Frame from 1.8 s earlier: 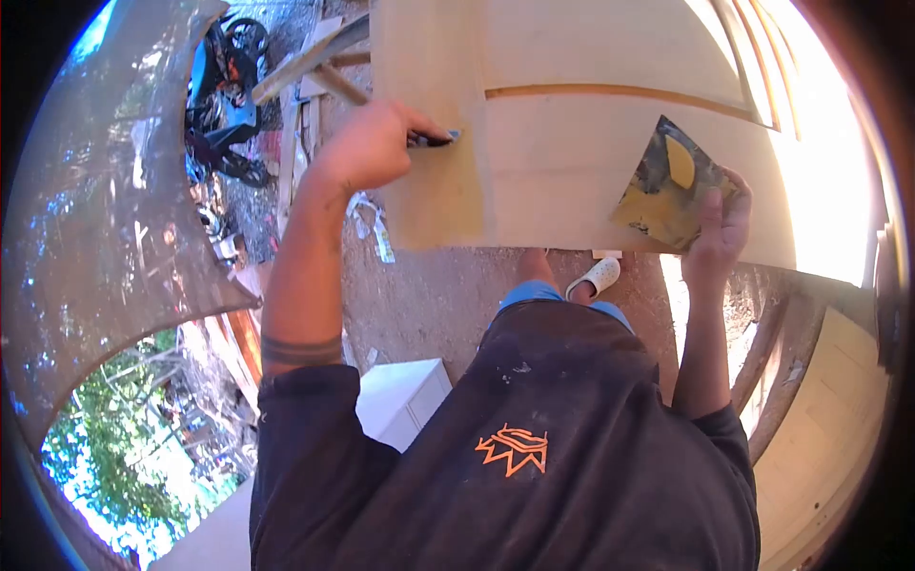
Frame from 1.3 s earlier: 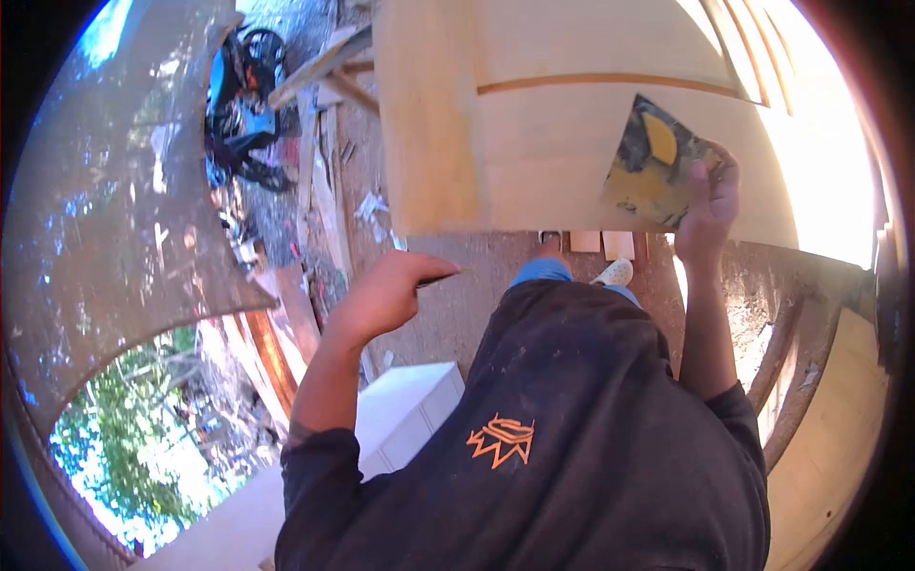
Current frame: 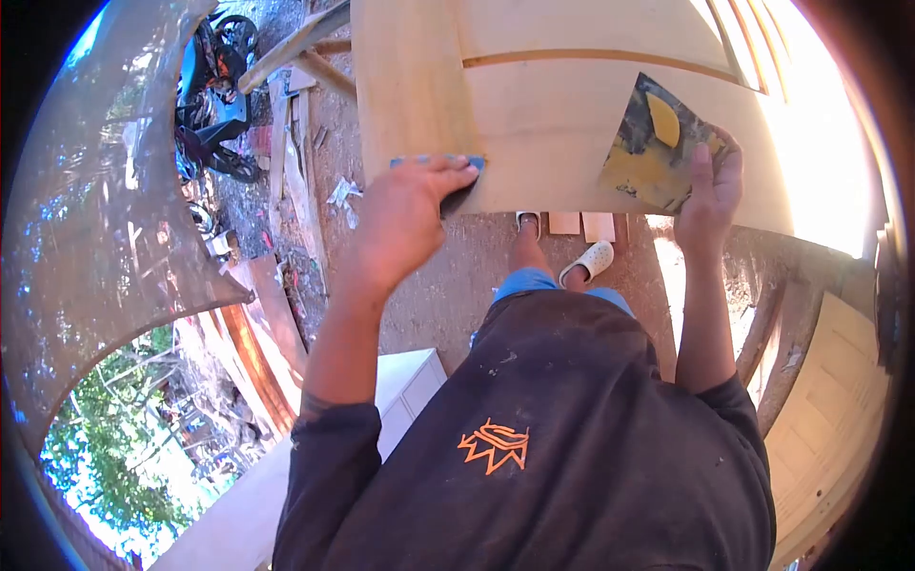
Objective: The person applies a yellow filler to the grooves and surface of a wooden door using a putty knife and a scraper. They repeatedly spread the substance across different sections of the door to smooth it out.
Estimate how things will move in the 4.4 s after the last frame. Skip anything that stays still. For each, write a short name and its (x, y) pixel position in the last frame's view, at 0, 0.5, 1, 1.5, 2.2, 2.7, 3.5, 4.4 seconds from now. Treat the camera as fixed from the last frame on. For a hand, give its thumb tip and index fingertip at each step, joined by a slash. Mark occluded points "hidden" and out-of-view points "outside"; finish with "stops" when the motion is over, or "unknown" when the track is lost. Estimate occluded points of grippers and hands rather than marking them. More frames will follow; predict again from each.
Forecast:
dark metal scraper blade: (457, 186) (476, 300) (479, 323) (479, 323) (479, 323) (475, 319) (476, 317) (452, 348)
metal plate with yellow filler: (659, 148) (659, 155) (653, 140) (622, 132) hidden hidden hidden hidden
left hand: (427, 204)/(470, 169) (433, 322)/(443, 309) (191, 381)/(181, 365) (489, 429)/(486, 414) (499, 339)/(501, 340) (486, 317)/(482, 331) (490, 313)/(492, 319) (465, 351)/(468, 352)
right hand: (703, 144)/(704, 125) (705, 151)/(709, 129) (640, 156)/(649, 98) (633, 124)/(631, 91) unknown

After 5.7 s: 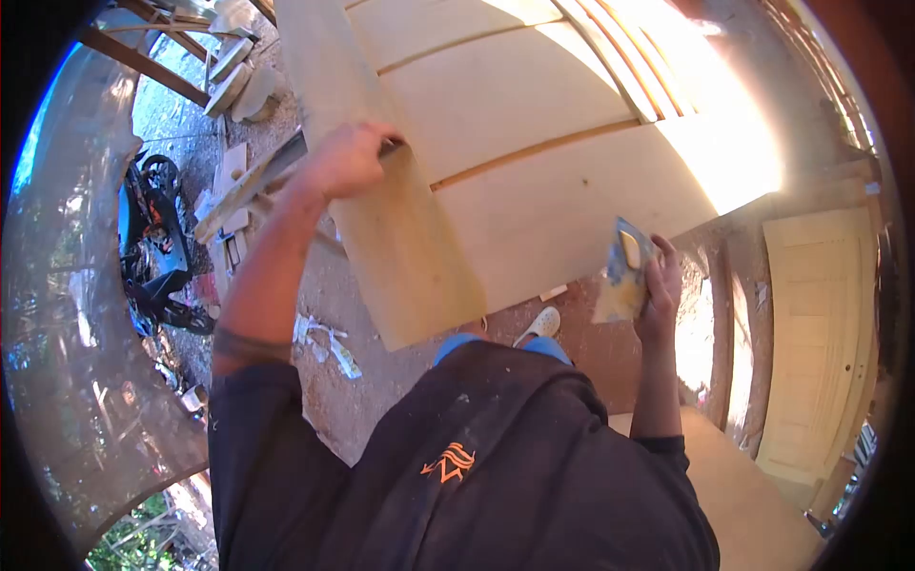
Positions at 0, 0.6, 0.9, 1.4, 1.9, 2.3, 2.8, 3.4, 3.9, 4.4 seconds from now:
dark metal scraper blade: (389, 146) (437, 208) (490, 329) (455, 320) (387, 253) (502, 391) (655, 530) (542, 477) (487, 500) outside
metal plate with yellow filler: (625, 274) (651, 334) (657, 337) (661, 363) (662, 357) (642, 357) (631, 422) (596, 498) (538, 508) (538, 483)
left hand: (375, 160)/(398, 142) (418, 215)/(440, 197) (445, 330)/(477, 314) (417, 311)/(455, 307) (355, 255)/(392, 237) (487, 396)/(483, 350) (592, 503)/(618, 505) (513, 442)/(536, 421) (463, 447)/(493, 457) (457, 518)/(474, 540)
right hand: (652, 259)/(651, 236) (675, 328)/(678, 309) (681, 334)/(683, 317) (683, 362)/(685, 343) (686, 356)/(688, 337) (672, 346)/(670, 324) (670, 410)/(657, 396) (631, 505)/(628, 492) (585, 509)/(578, 495) (580, 483)/(574, 467)

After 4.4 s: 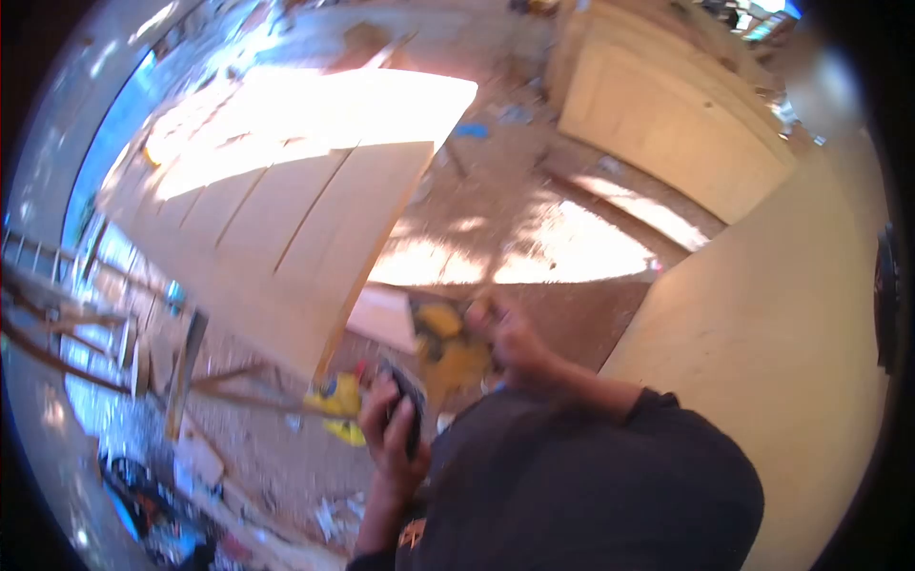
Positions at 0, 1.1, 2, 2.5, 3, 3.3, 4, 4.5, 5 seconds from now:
dark metal scraper blade: (405, 403) (386, 311) (413, 342) (428, 326) (503, 289) (549, 207) (585, 97) (522, 62) (456, 42)
metal plate with yellow filler: (450, 347) (512, 325) (518, 334) (536, 332) (542, 233) (569, 155) (584, 82) (509, 42) (451, 31)
left hand: (405, 419)/(405, 399) (378, 307)/(372, 292) (407, 344)/(392, 309) (426, 325)/(411, 295) (496, 284)/(492, 278) (542, 191)/(535, 201) (581, 93)/(583, 87) (518, 59)/(514, 62) (457, 45)/(435, 39)
right hand: (469, 309)/(460, 311) (527, 281)/(516, 284) (530, 293)/(513, 296) (556, 292)/(540, 298) (567, 228)/(556, 228) (592, 167)/(586, 167) (605, 87)/(607, 81) (529, 39)/(522, 41) (459, 22)/(455, 24)

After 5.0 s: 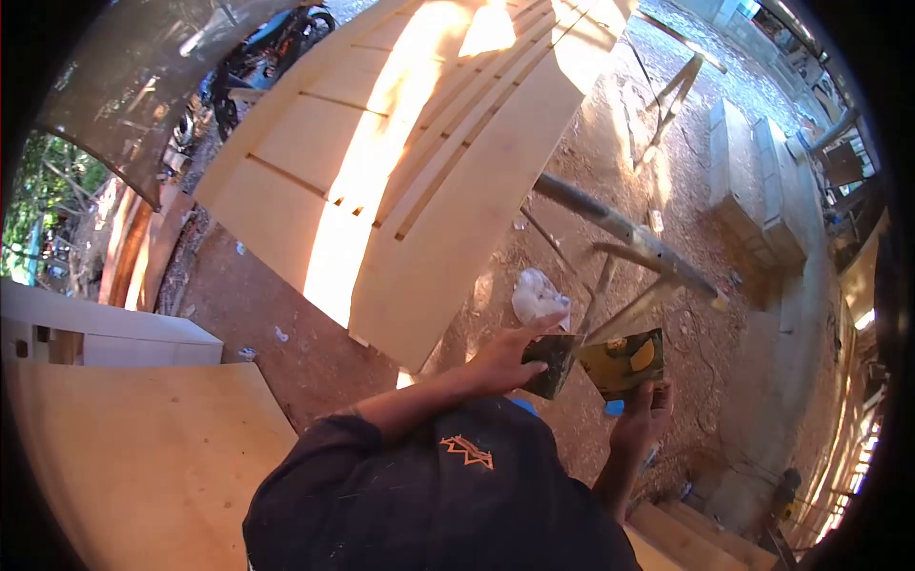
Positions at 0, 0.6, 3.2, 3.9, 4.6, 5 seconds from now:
dark metal scraper blade: (550, 363) (559, 320) hidden (671, 14) outside outside
metal plate with yellow filler: (625, 363) (694, 333) hidden (695, 40) outside outside
left hand: (543, 365)/(562, 315) (546, 311)/(551, 303) unknown
right hand: (648, 385)/(650, 374) (717, 339)/(711, 329) unknown

